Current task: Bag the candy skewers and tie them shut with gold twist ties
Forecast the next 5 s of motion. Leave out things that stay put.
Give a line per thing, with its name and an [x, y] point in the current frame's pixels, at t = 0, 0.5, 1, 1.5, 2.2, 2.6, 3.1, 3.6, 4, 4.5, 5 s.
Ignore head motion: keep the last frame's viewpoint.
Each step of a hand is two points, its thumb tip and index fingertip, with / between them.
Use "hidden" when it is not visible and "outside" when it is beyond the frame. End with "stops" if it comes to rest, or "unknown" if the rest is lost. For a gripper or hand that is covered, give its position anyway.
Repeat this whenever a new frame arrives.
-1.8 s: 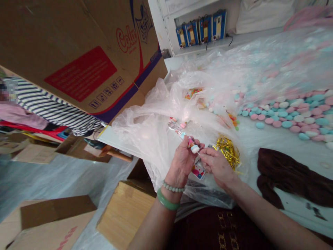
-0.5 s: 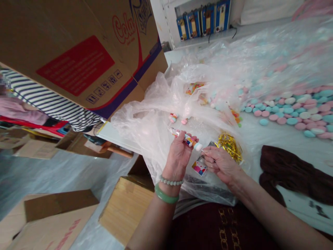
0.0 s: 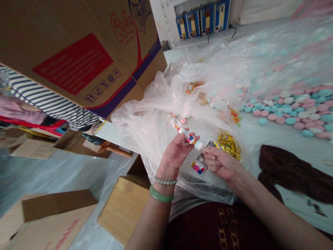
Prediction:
pastel candy skewer: [195, 142] [196, 143] [193, 145] [192, 145] [191, 146] [190, 146] [192, 146] [190, 147] [190, 148] [192, 144] [194, 144]
clear cartoon-printed candy bag: [185, 133] [185, 132] [183, 138] [180, 134] [179, 138] [179, 138] [180, 137] [179, 140] [179, 140] [184, 135] [185, 135]
left hand: [187, 133]/[188, 131] [199, 140]/[192, 136] [182, 131]/[185, 134] [187, 131]/[189, 136] [177, 129]/[176, 131] [178, 128]/[178, 131] [175, 128]/[178, 130] [170, 129]/[172, 130] [172, 129]/[175, 131] [184, 131]/[189, 132] [192, 134]/[197, 140]
right hand: [204, 151]/[208, 154] [202, 151]/[204, 153] [202, 152]/[203, 154] [197, 151]/[199, 156] [199, 153]/[200, 155] [202, 156]/[201, 161] [201, 154]/[205, 159] [200, 158]/[206, 160] [200, 158]/[206, 160] [199, 153]/[199, 159] [199, 151]/[198, 156]

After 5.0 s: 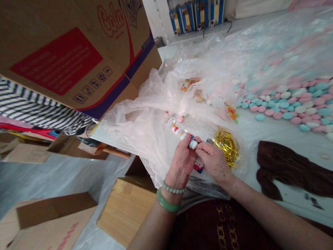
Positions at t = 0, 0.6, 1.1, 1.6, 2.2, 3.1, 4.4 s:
pastel candy skewer: [191, 143] [191, 145] [195, 142] [194, 144] [199, 140] [193, 144] [195, 145]
clear cartoon-printed candy bag: [182, 134] [182, 139] [186, 131] [182, 134] [191, 130] [184, 133] [185, 135]
left hand: [189, 133]/[194, 139] [182, 129]/[185, 131] [193, 133]/[196, 136] [175, 123]/[181, 124] [190, 129]/[191, 128] [182, 127]/[186, 128] [187, 132]/[190, 132]
right hand: [197, 150]/[196, 155] [201, 153]/[200, 158] [200, 149]/[199, 154] [201, 151]/[197, 155] [203, 148]/[204, 151] [199, 152]/[201, 157] [199, 149]/[201, 155]

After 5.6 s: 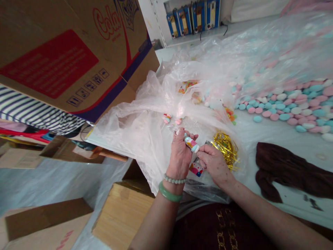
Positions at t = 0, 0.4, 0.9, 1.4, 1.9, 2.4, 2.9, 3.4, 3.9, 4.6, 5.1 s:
pastel candy skewer: [193, 146] [196, 142] [197, 144] [199, 141] [196, 145] [196, 146] [194, 145] [194, 148] [190, 147] [189, 147] [190, 142]
clear cartoon-printed candy bag: [186, 138] [187, 132] [185, 137] [189, 129] [187, 134] [186, 133] [183, 134] [182, 138] [185, 138] [180, 136] [181, 133]
left hand: [183, 128]/[184, 132] [190, 134]/[195, 137] [192, 135]/[191, 135] [197, 142]/[197, 140] [185, 132]/[191, 133] [192, 135]/[195, 136] [180, 127]/[185, 129] [180, 127]/[181, 133] [186, 131]/[187, 136] [187, 132]/[187, 139] [184, 131]/[185, 131]
right hand: [197, 154]/[199, 158] [200, 148]/[201, 154] [203, 150]/[204, 157] [202, 149]/[204, 152] [201, 153]/[203, 157] [196, 151]/[198, 155] [198, 152]/[199, 157] [200, 153]/[199, 159] [191, 155]/[195, 155] [196, 155]/[196, 160] [197, 152]/[198, 156]

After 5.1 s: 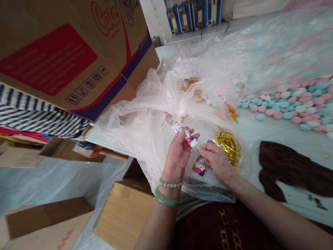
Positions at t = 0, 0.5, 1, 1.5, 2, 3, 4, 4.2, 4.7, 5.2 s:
pastel candy skewer: [191, 141] [191, 143] [196, 136] [193, 140] [194, 139] [195, 140] [199, 139] [195, 141] [195, 140] [193, 142]
clear cartoon-printed candy bag: [183, 131] [180, 130] [187, 126] [182, 129] [184, 129] [185, 132] [188, 131] [185, 134] [185, 132] [184, 134]
left hand: [186, 129]/[187, 129] [184, 129]/[183, 129] [194, 132]/[198, 133] [187, 124]/[191, 133] [187, 128]/[196, 133] [185, 128]/[190, 131] [196, 131]/[199, 133] [191, 129]/[193, 133] [190, 131]/[197, 136] [184, 127]/[187, 129]
right hand: [199, 151]/[200, 155] [198, 154]/[199, 159] [200, 147]/[201, 151] [200, 150]/[203, 152] [199, 148]/[202, 151] [201, 147]/[203, 150] [202, 141]/[208, 152] [201, 149]/[204, 154] [197, 145]/[199, 149] [198, 144]/[201, 152]

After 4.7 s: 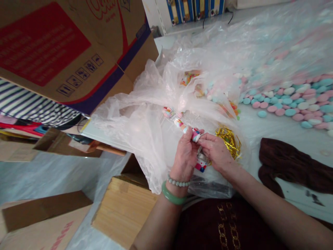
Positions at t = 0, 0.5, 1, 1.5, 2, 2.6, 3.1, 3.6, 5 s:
pastel candy skewer: [195, 135] [193, 138] [195, 138] [194, 137] [192, 137] [190, 138] [190, 139] [190, 137] [186, 141]
clear cartoon-printed candy bag: [185, 127] [183, 130] [186, 129] [184, 131] [185, 127] [178, 127] [180, 128] [181, 129] [174, 132]
left hand: [189, 126]/[197, 132] [184, 123]/[187, 125] [192, 126]/[194, 130] [188, 125]/[191, 129] [194, 126]/[195, 130] [180, 124]/[183, 123] [187, 127]/[190, 131] [182, 125]/[188, 128] [176, 125]/[175, 128]

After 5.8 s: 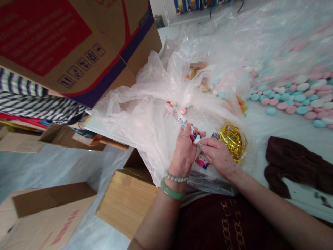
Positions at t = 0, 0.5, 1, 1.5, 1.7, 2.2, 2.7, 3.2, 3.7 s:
pastel candy skewer: [195, 138] [195, 134] [195, 135] [199, 121] [197, 123] [192, 128] [176, 120] [179, 112] [179, 108]
clear cartoon-printed candy bag: [186, 126] [186, 126] [186, 125] [186, 110] [182, 112] [176, 123] [160, 122] [170, 116] [168, 112]
left hand: [189, 122]/[193, 127] [184, 121]/[193, 124] [185, 118]/[197, 126] [190, 108]/[205, 115] [181, 99]/[189, 106] [182, 118]/[185, 119] [162, 116]/[163, 116] [171, 110]/[172, 109] [171, 106]/[171, 107]
right hand: [200, 146]/[202, 151] [207, 146]/[205, 150] [206, 147]/[202, 151] [210, 134]/[206, 139] [214, 137]/[212, 143] [208, 135]/[209, 137] [202, 123]/[196, 121] [201, 116]/[191, 116] [195, 118]/[188, 115]

